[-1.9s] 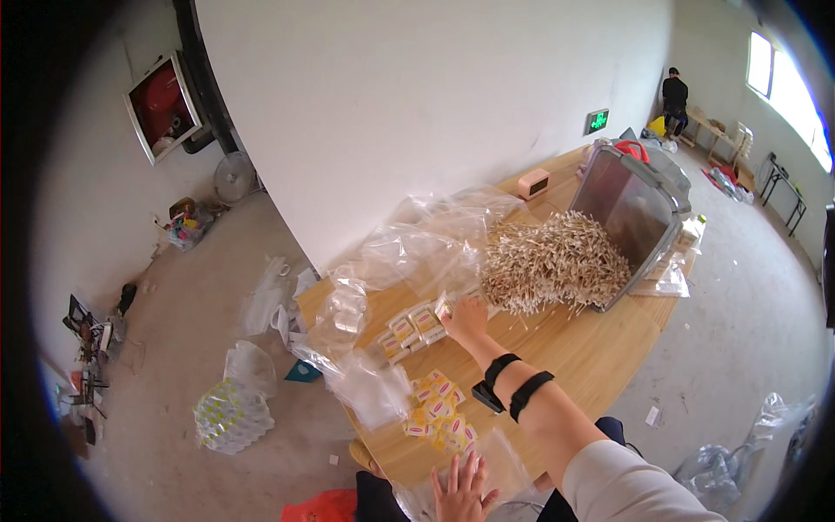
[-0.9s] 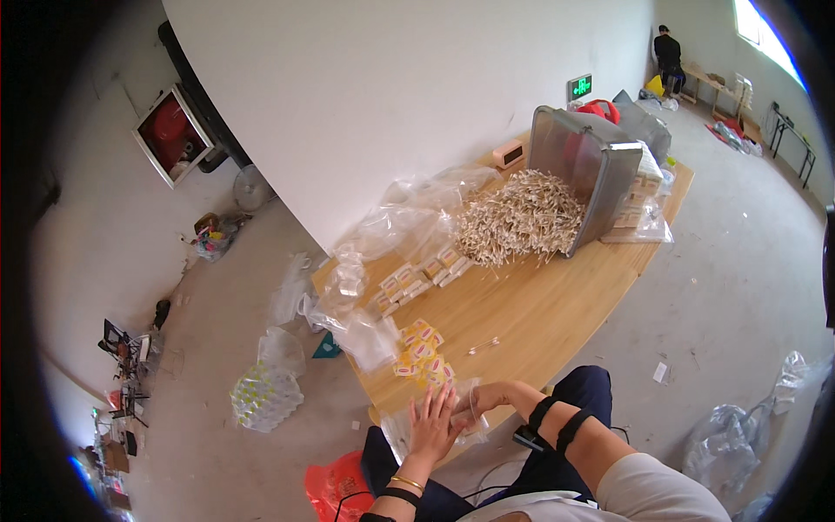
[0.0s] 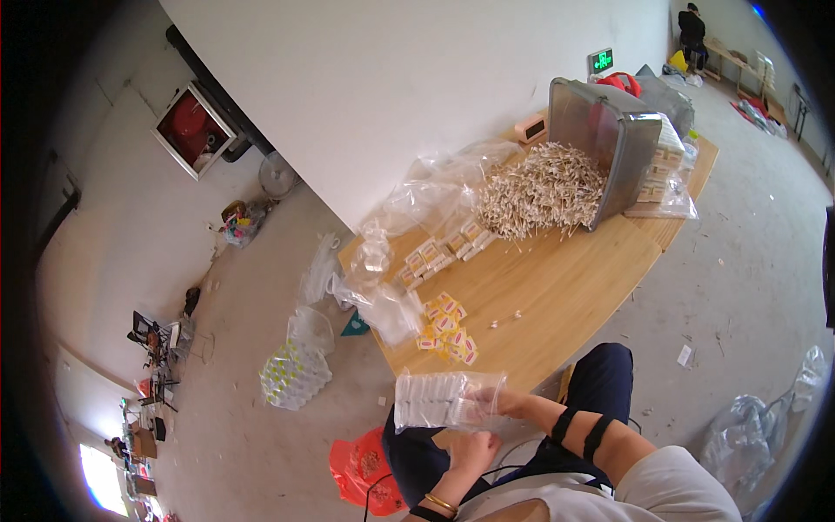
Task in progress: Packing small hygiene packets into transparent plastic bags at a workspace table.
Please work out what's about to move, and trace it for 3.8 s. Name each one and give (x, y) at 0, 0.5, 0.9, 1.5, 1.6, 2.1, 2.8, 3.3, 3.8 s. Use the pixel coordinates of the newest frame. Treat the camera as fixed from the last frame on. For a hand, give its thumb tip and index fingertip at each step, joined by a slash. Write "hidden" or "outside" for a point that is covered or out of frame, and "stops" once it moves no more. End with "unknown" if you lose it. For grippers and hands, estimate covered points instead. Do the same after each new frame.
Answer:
clear plastic zip bag: (446, 399) (452, 402) (447, 403) (445, 402) (446, 404) (453, 403) (460, 408) (449, 402) (442, 403)
small cotton swab packet: (432, 252) (432, 252) (432, 252) (432, 252) (432, 252) (432, 252) (454, 263) (524, 369) (476, 379)
left hand: (499, 437)/(488, 443) (475, 421)/(461, 418) (471, 420)/(450, 384) (467, 414)/(458, 381) (470, 411)/(461, 379) (482, 407)/(469, 379) (492, 410)/(478, 381) (479, 403)/(465, 375) (475, 405)/(456, 376)
right hand: (460, 418)/(454, 406) (478, 419)/(475, 400) (470, 417)/(469, 407) (474, 403)/(468, 383) (474, 401)/(468, 381) (473, 275)/(478, 276) (458, 265)/(472, 258) (529, 370)/(534, 356) (470, 392)/(462, 383)

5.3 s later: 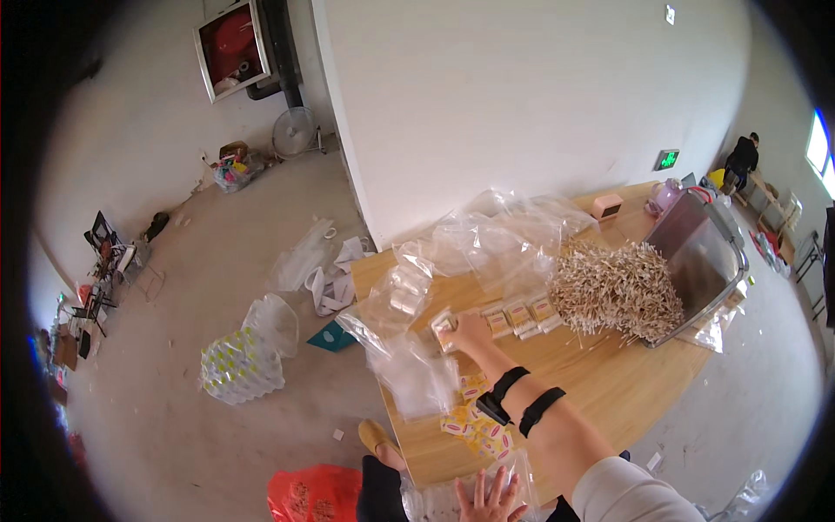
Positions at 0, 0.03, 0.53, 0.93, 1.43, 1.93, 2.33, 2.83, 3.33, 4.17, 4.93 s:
clear plastic zip bag: (470, 493) (469, 494) (468, 500) (467, 496) (455, 496) (463, 494) (529, 510) (504, 515) (522, 510) outside outside
small cotton swab packet: (445, 328) (442, 330) (530, 370) (582, 442) (502, 493) hidden hidden hidden hidden hidden hidden
left hand: (527, 508)/(514, 481) (526, 508)/(514, 481) (520, 500)/(511, 476) (514, 496)/(509, 471) (512, 508)/(509, 479) (520, 512)/(513, 513) (499, 499)/(495, 504) (462, 501)/(457, 504) (488, 499)/(480, 497) outside (500, 511)/(508, 495)
right hand: (443, 330)/(460, 326) (438, 335)/(455, 329) (532, 376)/(543, 355) (572, 451)/(578, 432) (494, 512)/(489, 501) (490, 503)/(487, 492) (516, 505)/(531, 483) (492, 519)/(506, 489) (520, 515)/(532, 494) (542, 491)/(545, 483) (526, 492)/(521, 488)

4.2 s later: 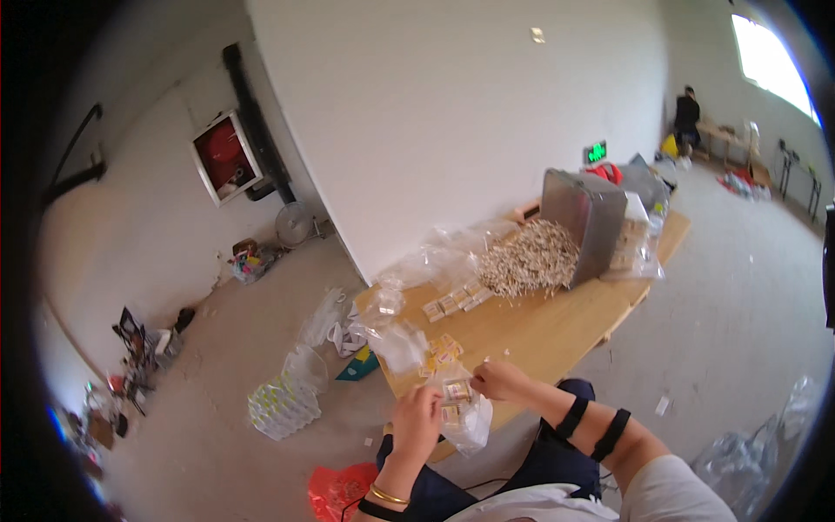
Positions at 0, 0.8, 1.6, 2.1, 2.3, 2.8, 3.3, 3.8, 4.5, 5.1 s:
clear plastic zip bag: (461, 411) (464, 416) (473, 420) (472, 408) (478, 403) (488, 403) (477, 413) (475, 407) (471, 409) (468, 409)
small cotton swab packet: (474, 288) (474, 288) (474, 288) (474, 288) (474, 288) (474, 288) (466, 287) (459, 304) (480, 403) (472, 403)
left hand: (438, 401)/(434, 393) (449, 405)/(452, 391) (465, 419)/(466, 401) (467, 412)/(467, 404) (481, 411)/(480, 399) (498, 419)/(495, 396) (496, 436)/(495, 419) (492, 417)/(489, 394) (479, 442)/(479, 438) (485, 433)/(473, 427)
right hand: (471, 381)/(481, 384) (455, 378)/(458, 384) (465, 389)/(469, 401) (475, 381)/(477, 397) (489, 381)/(494, 397) (491, 292)/(495, 292) (464, 301)/(476, 295) (462, 315)/(471, 303) (487, 409)/(487, 390) (471, 399)/(477, 388)

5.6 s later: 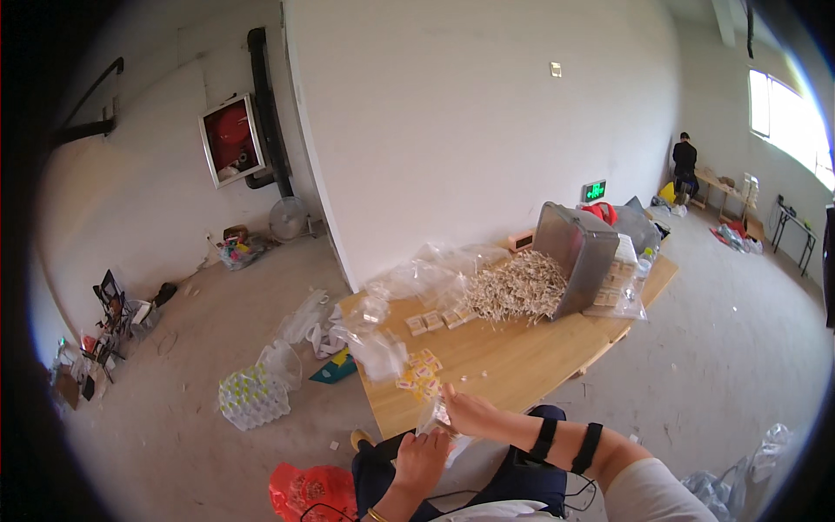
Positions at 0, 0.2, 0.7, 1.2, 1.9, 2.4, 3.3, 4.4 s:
clear plastic zip bag: (441, 425) (442, 424) (446, 423) (441, 419) (440, 429) (437, 427) (435, 425) (409, 421)
left hand: (452, 449)/(442, 438) (453, 446)/(443, 433) (454, 446)/(446, 431) (479, 442)/(459, 407) (435, 418)/(434, 409) (421, 422)/(419, 417) (407, 416)/(398, 418) (415, 439)/(403, 400)
right hand: (448, 417)/(449, 395) (448, 420)/(443, 389) (459, 396)/(461, 387) (452, 392)/(450, 378) (444, 404)/(455, 408) (419, 398)/(427, 408) (426, 389)/(427, 385) (439, 433)/(418, 401)

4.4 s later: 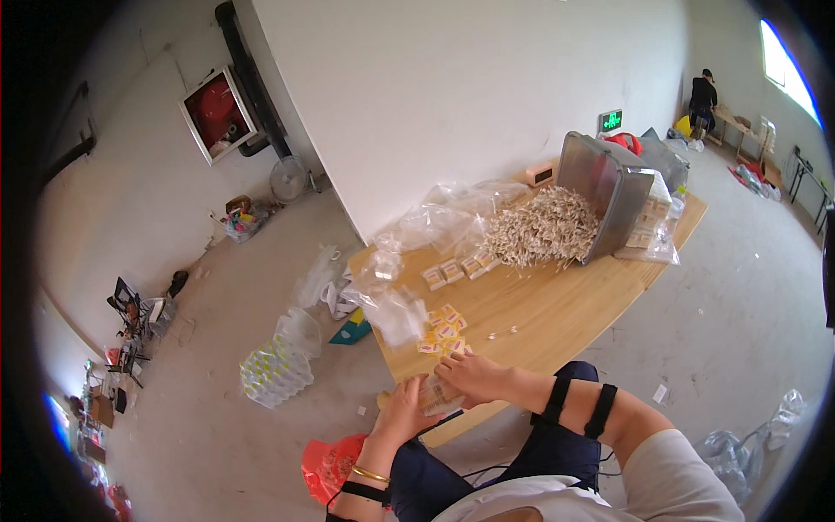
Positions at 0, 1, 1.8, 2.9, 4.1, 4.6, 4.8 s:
clear plastic zip bag: (434, 395) (432, 384) (462, 393) (458, 392) (474, 397) stops
left hand: (443, 416)/(426, 373) (462, 399)/(438, 370) (440, 411)/(430, 403) (420, 409)/(415, 406) (471, 418)/(460, 405) (470, 413)/(462, 407) (468, 411)/(462, 407)
right hand: (468, 405)/(442, 371) (467, 376)/(439, 359) (497, 381)/(491, 360) (495, 360)/(497, 360) (490, 394)/(478, 383) (485, 400)/(479, 393) (484, 399)/(480, 393)

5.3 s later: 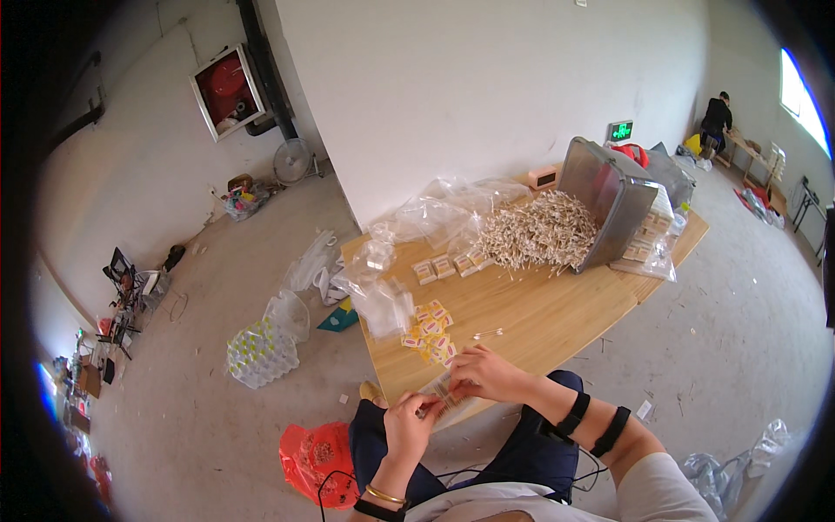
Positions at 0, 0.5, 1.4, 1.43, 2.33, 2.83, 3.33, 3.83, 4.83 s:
clear plastic zip bag: (446, 398) (446, 399) (436, 385) (436, 384) (437, 381) (439, 388) (436, 397) (431, 387) (445, 396)
left hand: (441, 404)/(434, 401) (437, 397)/(430, 396) (415, 368)/(412, 365) (415, 368)/(412, 365) (419, 370)/(408, 369) (418, 381)/(404, 387) (417, 391)/(411, 404) (399, 390)/(400, 404) (457, 406)/(427, 377)
right hand: (458, 396)/(457, 390) (452, 388)/(453, 381) (450, 362)/(449, 357) (451, 361)/(449, 357) (455, 355)/(462, 348) (462, 365)/(475, 367) (464, 381)/(469, 389) (455, 364)/(453, 374) (450, 387)/(451, 361)

